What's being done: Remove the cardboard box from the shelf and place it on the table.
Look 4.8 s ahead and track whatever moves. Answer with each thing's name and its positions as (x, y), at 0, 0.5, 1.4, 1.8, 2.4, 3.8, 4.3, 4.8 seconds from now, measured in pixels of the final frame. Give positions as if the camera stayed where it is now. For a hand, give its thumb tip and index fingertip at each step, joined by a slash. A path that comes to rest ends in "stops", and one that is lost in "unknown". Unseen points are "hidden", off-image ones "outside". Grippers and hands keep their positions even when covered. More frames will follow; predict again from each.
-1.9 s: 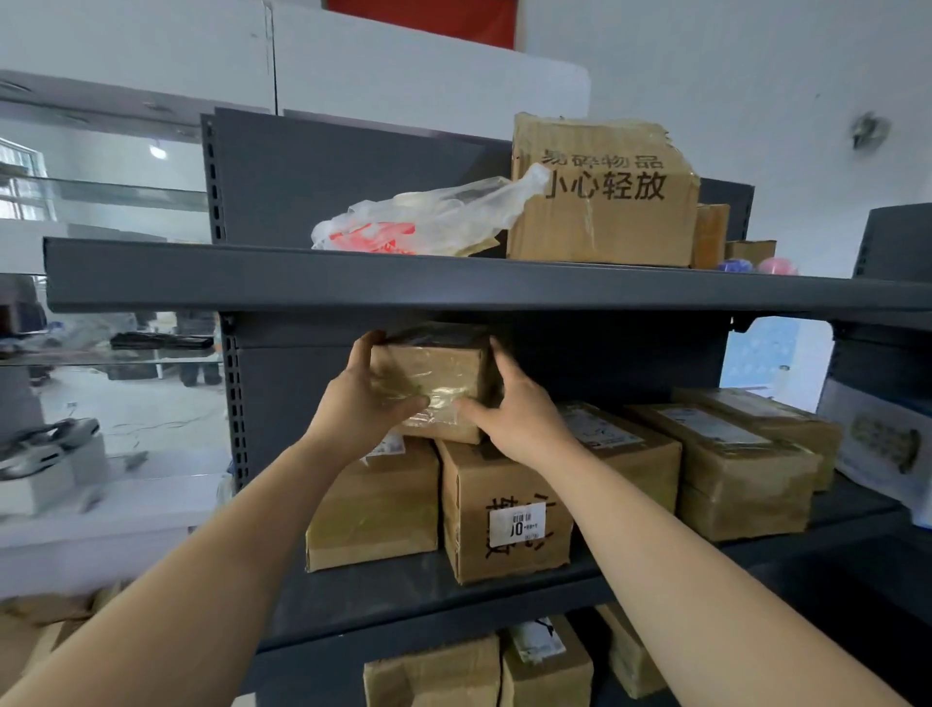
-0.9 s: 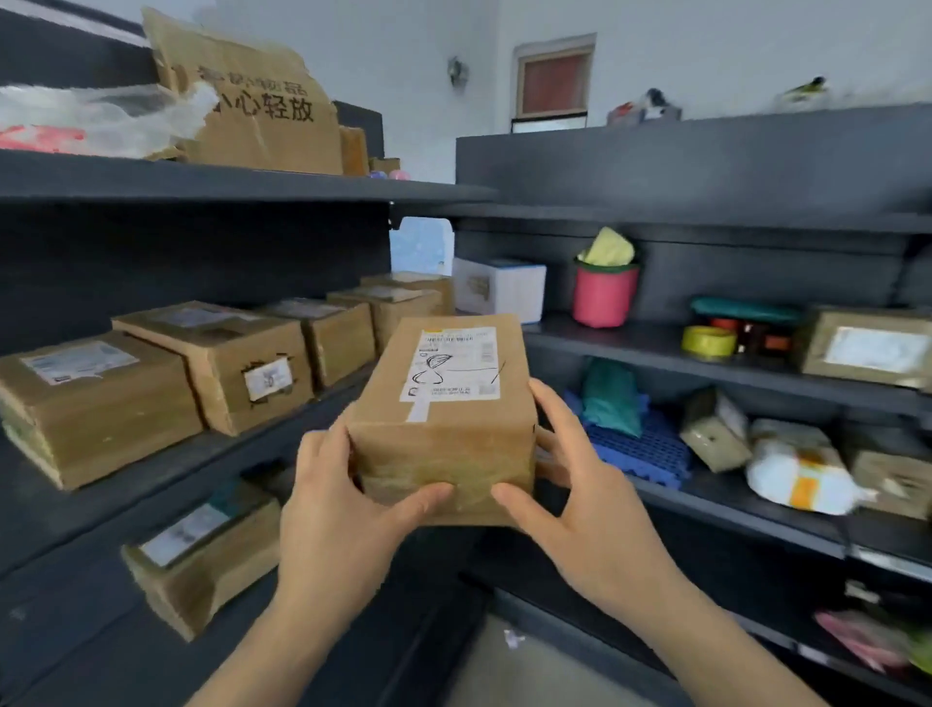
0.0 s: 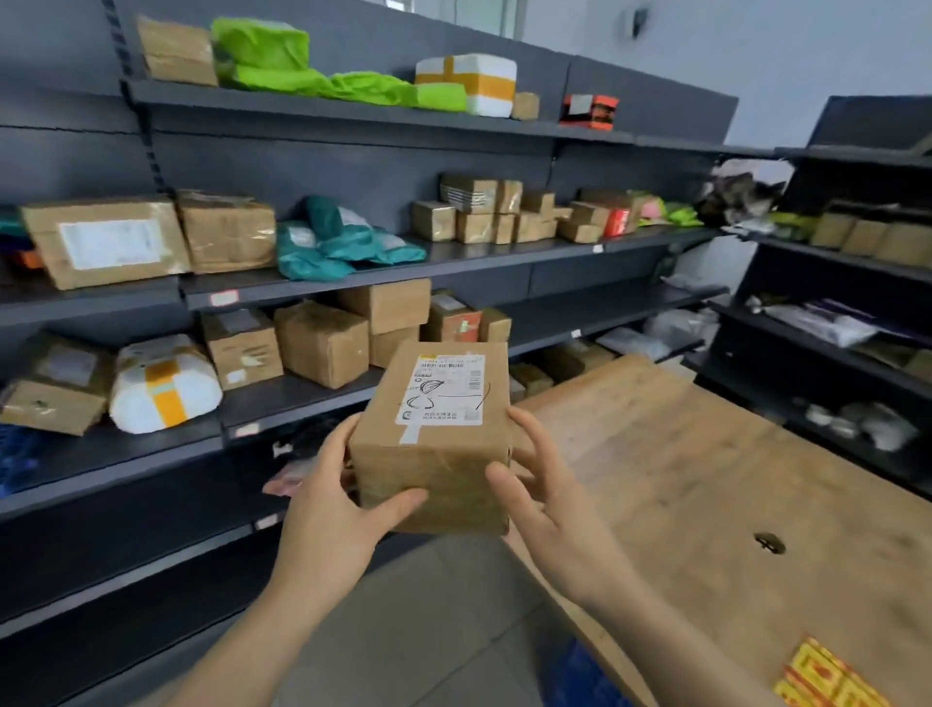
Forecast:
cardboard box with scribbled 8 on label: (434, 433) (572, 389) (630, 407) stops
left hand: (427, 497)/(380, 409) (549, 380)/(544, 352) (606, 393)/(607, 381) (603, 387)/(602, 376) (480, 338)/(478, 332) outside unknown
right hand: (489, 465)/(507, 399) (615, 385)/(621, 371) (647, 410)/(654, 403) (646, 410)/(658, 402) (519, 336)/(518, 328) outside unknown

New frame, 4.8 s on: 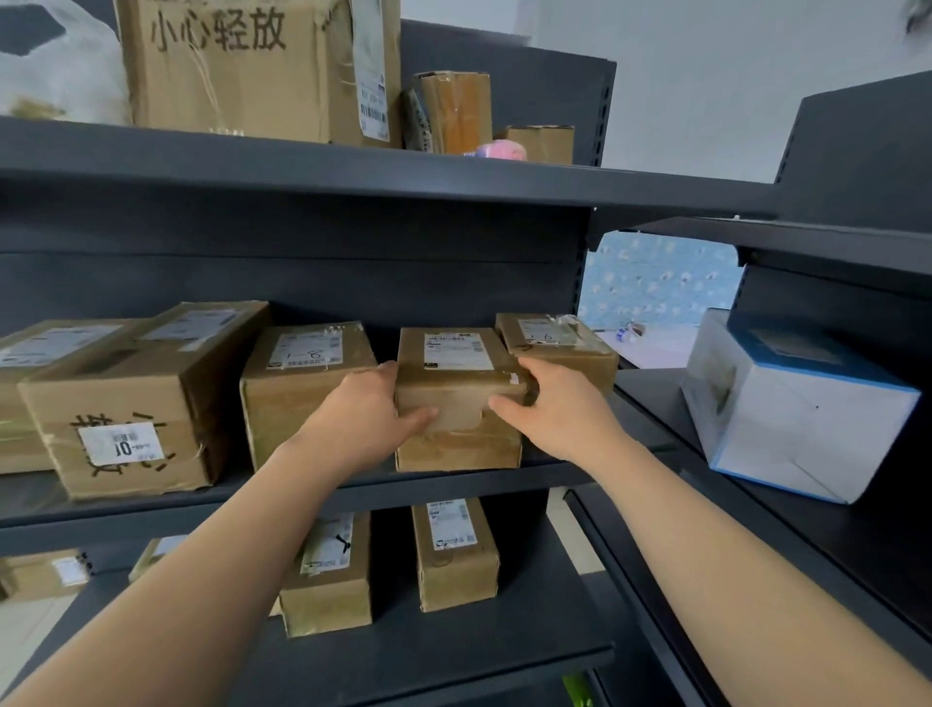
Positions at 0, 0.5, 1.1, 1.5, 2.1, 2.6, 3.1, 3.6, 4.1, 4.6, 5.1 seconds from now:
cardboard box with printed shipping label: (457, 396) (459, 405) (459, 595) hidden hidden hidden hidden hidden hidden hidden hidden
left hand: (436, 404)/(408, 384) (448, 415)/(403, 360) (425, 654)/(418, 459) unknown
right hand: (489, 394)/(515, 350) (482, 415)/(489, 376) (523, 650)/(530, 603) unknown

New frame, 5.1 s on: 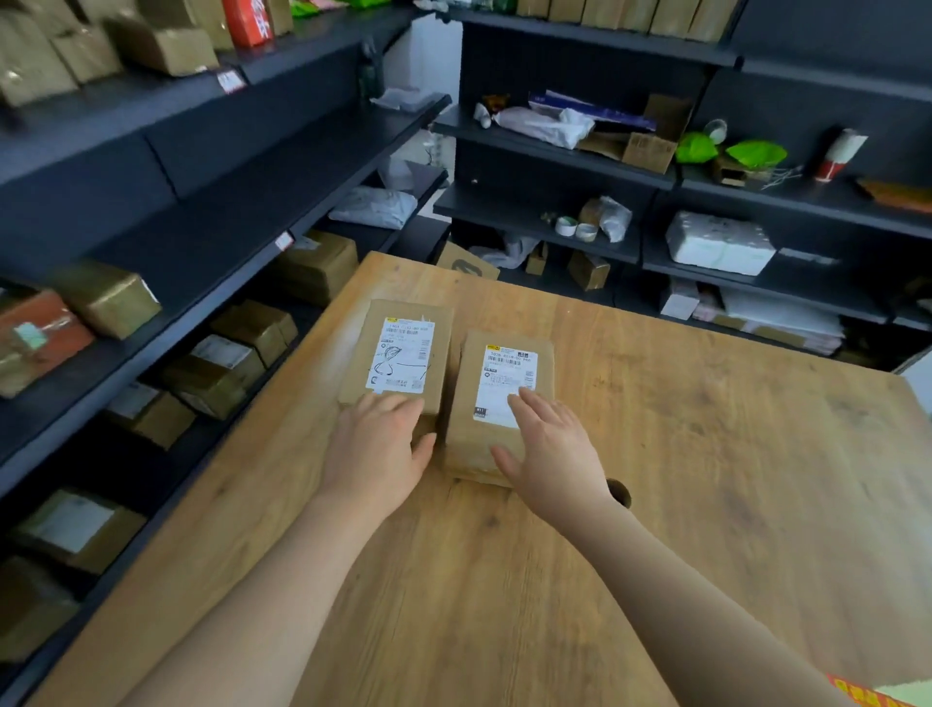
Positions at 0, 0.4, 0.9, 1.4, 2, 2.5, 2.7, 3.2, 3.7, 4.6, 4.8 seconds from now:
left hand: (434, 429)/(421, 407) (174, 503)/(155, 443) unknown
right hand: (492, 436)/(511, 383) (237, 494)/(245, 413) unknown

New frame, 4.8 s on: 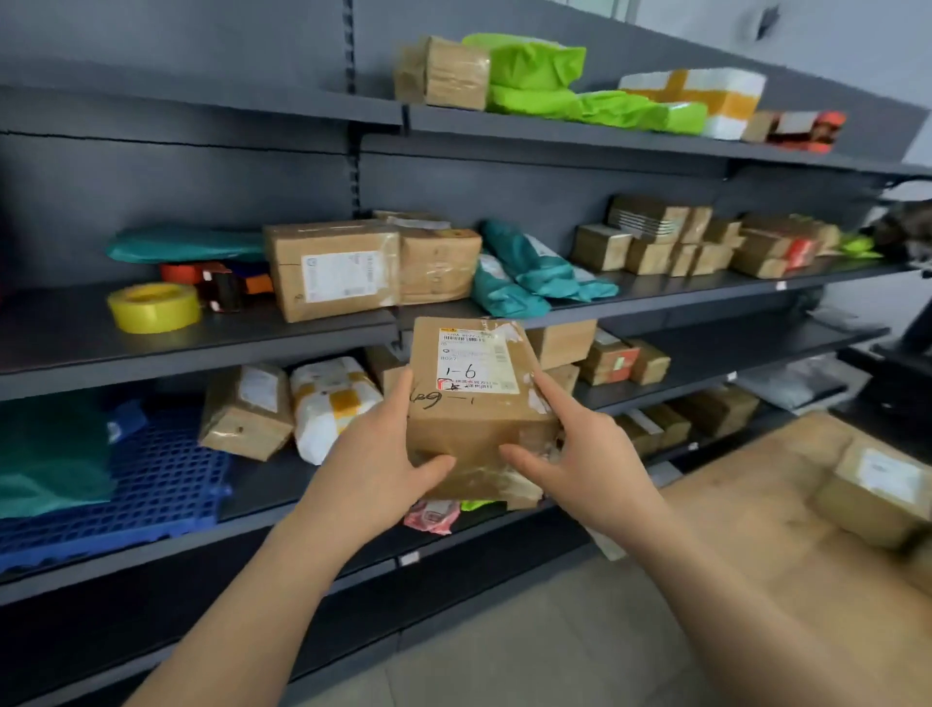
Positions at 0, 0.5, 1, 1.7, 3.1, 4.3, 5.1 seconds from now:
cardboard box marked 1-6: (475, 408) (807, 457) outside outside outside stops
left hand: (461, 453)/(422, 357) (800, 489)/(782, 399) outside outside outside/(927, 482) outside unknown
right hand: (500, 448)/(533, 358) (846, 495)/(892, 433) outside outside outside (100, 665)/(66, 605) unknown

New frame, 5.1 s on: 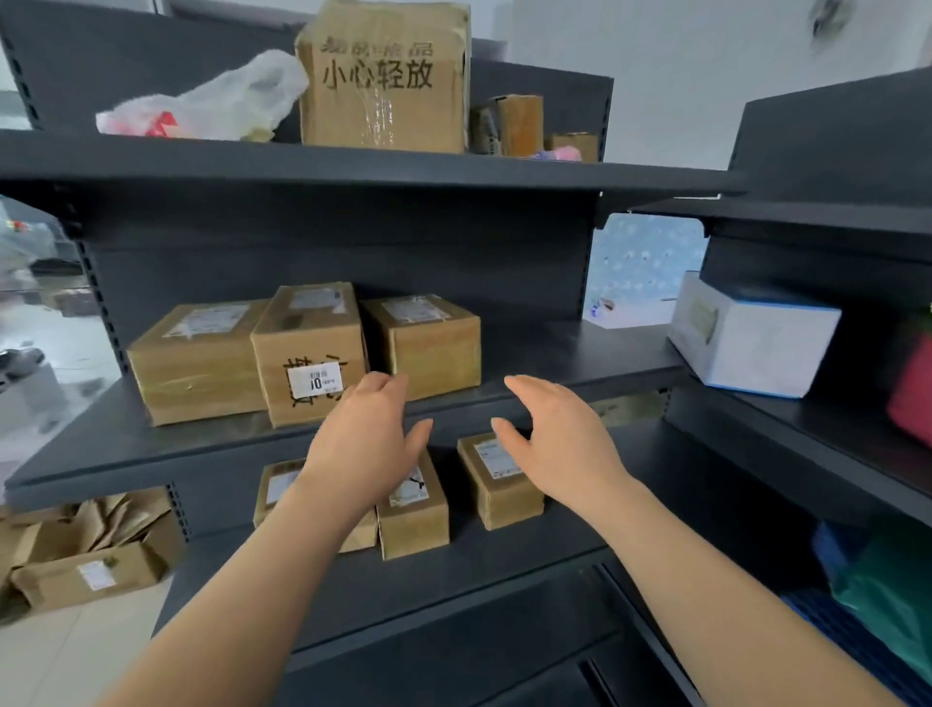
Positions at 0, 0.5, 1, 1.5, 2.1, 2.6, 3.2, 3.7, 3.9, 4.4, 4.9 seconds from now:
cardboard box marked 1-8: (424, 344) (424, 344) (444, 343) (535, 359) outside hidden hidden hidden hidden hidden hidden
left hand: (430, 411)/(405, 371) (434, 353)/(382, 304) (450, 353)/(396, 309) (529, 385)/(494, 310) outside/(901, 598) unknown
right hand: (495, 411)/(505, 365) (472, 335)/(481, 294) (469, 347)/(477, 302) (556, 380)/(587, 322) outside unknown

